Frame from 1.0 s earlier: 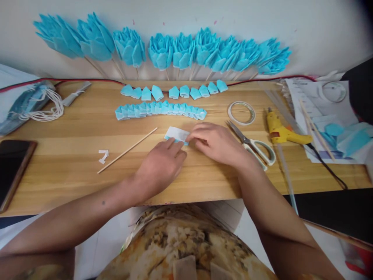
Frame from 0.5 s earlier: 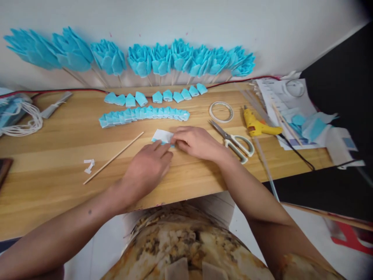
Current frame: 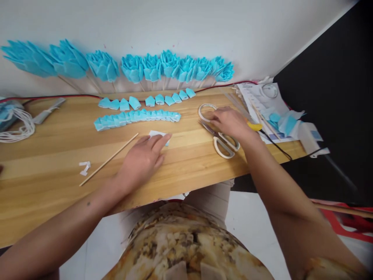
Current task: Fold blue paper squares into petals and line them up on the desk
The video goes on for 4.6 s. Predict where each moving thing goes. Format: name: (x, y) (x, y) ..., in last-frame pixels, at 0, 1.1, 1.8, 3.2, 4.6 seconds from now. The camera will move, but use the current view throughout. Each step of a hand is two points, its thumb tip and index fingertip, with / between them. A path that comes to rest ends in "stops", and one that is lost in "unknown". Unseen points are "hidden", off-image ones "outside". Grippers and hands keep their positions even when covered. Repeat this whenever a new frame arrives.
white tape roll: (208, 112) (173, 138) (172, 142) (164, 129) (178, 132)
white-handled scissors: (220, 140) (220, 140) (220, 140) (219, 161) (195, 160)
left hand: (162, 151)/(168, 136) (158, 145)/(162, 157) (161, 147)/(161, 155) (150, 132)/(165, 151) (167, 152)/(173, 154)
right hand: (213, 121)/(211, 121) (188, 127)/(192, 141) (189, 130)/(179, 130) (241, 164)/(193, 155) (202, 161)/(168, 161)

